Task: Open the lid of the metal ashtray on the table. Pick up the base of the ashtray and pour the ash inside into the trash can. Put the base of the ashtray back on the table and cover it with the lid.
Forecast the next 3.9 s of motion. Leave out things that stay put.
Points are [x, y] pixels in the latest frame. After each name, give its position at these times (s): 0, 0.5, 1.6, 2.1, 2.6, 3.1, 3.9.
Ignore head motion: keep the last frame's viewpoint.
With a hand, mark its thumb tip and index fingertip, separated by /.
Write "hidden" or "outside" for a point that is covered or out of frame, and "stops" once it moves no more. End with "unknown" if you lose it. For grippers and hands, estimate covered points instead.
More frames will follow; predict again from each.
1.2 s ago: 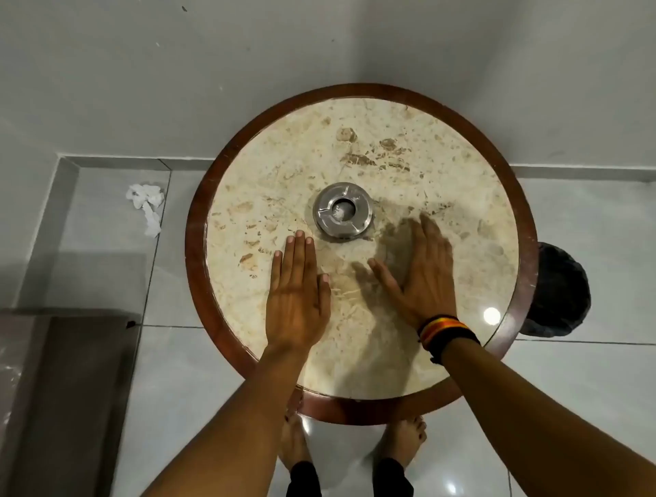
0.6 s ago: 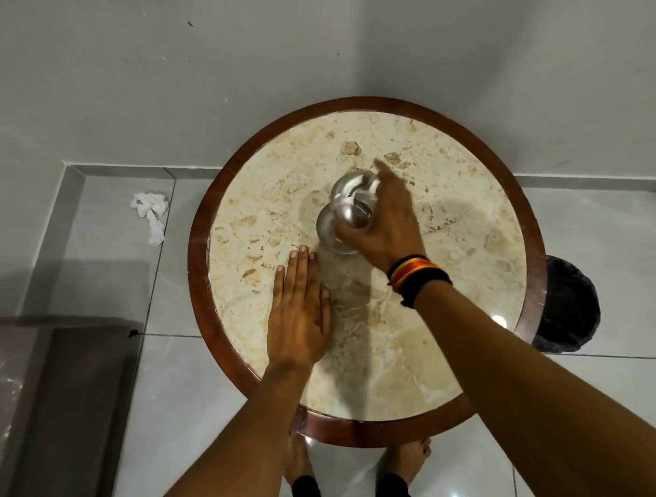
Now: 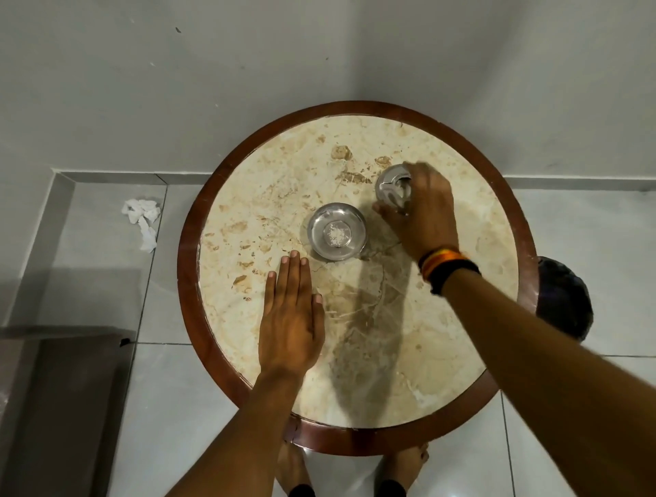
round metal ashtray base: [336, 233] [358, 229] [543, 312] [544, 317] [466, 220] [345, 244] [344, 245]
left hand: [315, 293]/[300, 258] [316, 297]/[301, 260] [319, 299]/[307, 262] [326, 299]/[302, 274] [317, 296]/[303, 259] stops
right hand: [375, 205]/[407, 170] [380, 270]/[373, 265] [556, 324]/[558, 328] [559, 333]/[555, 333] [482, 258]/[480, 254] [364, 286]/[361, 272] [369, 211]/[409, 165]

